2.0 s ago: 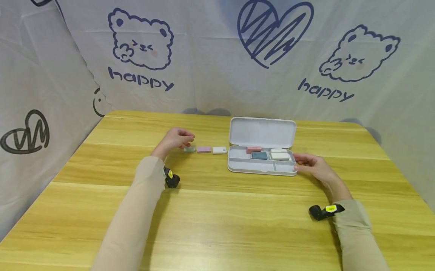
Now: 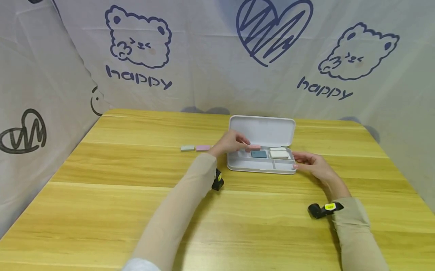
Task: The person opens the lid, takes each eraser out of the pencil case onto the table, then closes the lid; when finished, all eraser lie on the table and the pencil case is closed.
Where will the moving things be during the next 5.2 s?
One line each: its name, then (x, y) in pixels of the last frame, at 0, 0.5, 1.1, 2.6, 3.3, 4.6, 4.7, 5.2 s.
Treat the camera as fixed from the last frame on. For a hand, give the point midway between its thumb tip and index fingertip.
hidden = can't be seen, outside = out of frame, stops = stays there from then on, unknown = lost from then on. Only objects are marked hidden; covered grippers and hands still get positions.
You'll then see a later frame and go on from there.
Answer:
blue eraser: (258, 154) (258, 154) (259, 154) (260, 153) (255, 150) (219, 147) (219, 148) (217, 155)
left hand: (246, 146) (249, 152) (250, 154) (255, 148) (249, 144) (215, 142) (213, 143) (212, 151)

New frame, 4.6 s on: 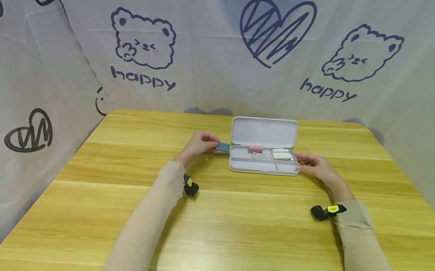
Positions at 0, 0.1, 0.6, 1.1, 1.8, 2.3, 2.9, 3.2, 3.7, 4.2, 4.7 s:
blue eraser: (222, 148) (222, 148) (220, 156) stops
left hand: (217, 142) (216, 143) (214, 152) (214, 154) (215, 147) (227, 144) (238, 142) (243, 142) (248, 143) (250, 145) (250, 149)

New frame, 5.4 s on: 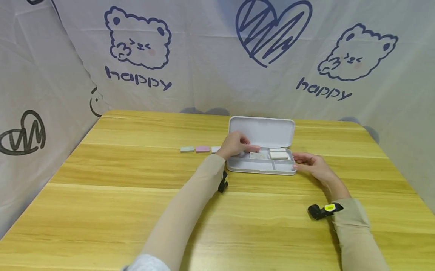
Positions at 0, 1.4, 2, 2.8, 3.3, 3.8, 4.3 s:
salmon pink eraser: (253, 148) (241, 144) (225, 145) (202, 151) (202, 157) stops
left hand: (249, 148) (235, 140) (219, 140) (197, 147) (196, 153) (195, 154) (201, 146)

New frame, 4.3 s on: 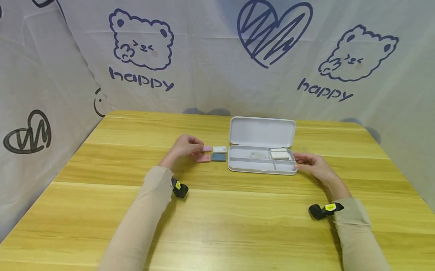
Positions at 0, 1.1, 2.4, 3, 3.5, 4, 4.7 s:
left hand: (203, 146) (246, 147) (251, 154) (253, 153) (255, 154) (256, 153) (251, 146)

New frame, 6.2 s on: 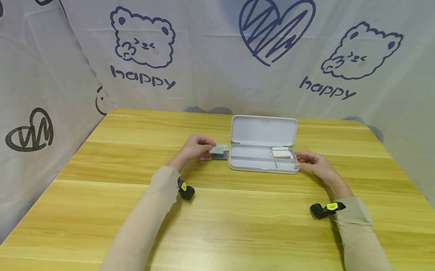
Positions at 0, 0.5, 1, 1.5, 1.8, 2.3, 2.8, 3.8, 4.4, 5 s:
light gray eraser: (217, 150) (205, 151) (194, 152) (189, 157) stops
left hand: (213, 145) (201, 148) (190, 148) (185, 151) (185, 151) (185, 148) (189, 138) (226, 137) (244, 138) (255, 143)

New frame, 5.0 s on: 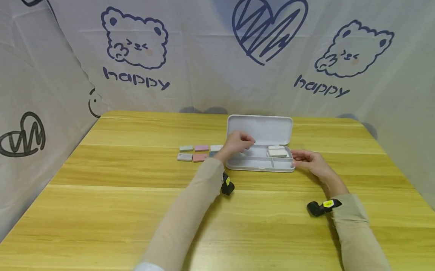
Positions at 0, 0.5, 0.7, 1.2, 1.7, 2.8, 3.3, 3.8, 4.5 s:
white eraser: (277, 153) (277, 153) (277, 153) (277, 153) (277, 153) (277, 152) (277, 151) (270, 148) (251, 143)
left hand: (251, 142) (256, 150) (260, 152) (265, 153) (267, 154) (268, 151) (268, 148) (261, 145) (244, 141)

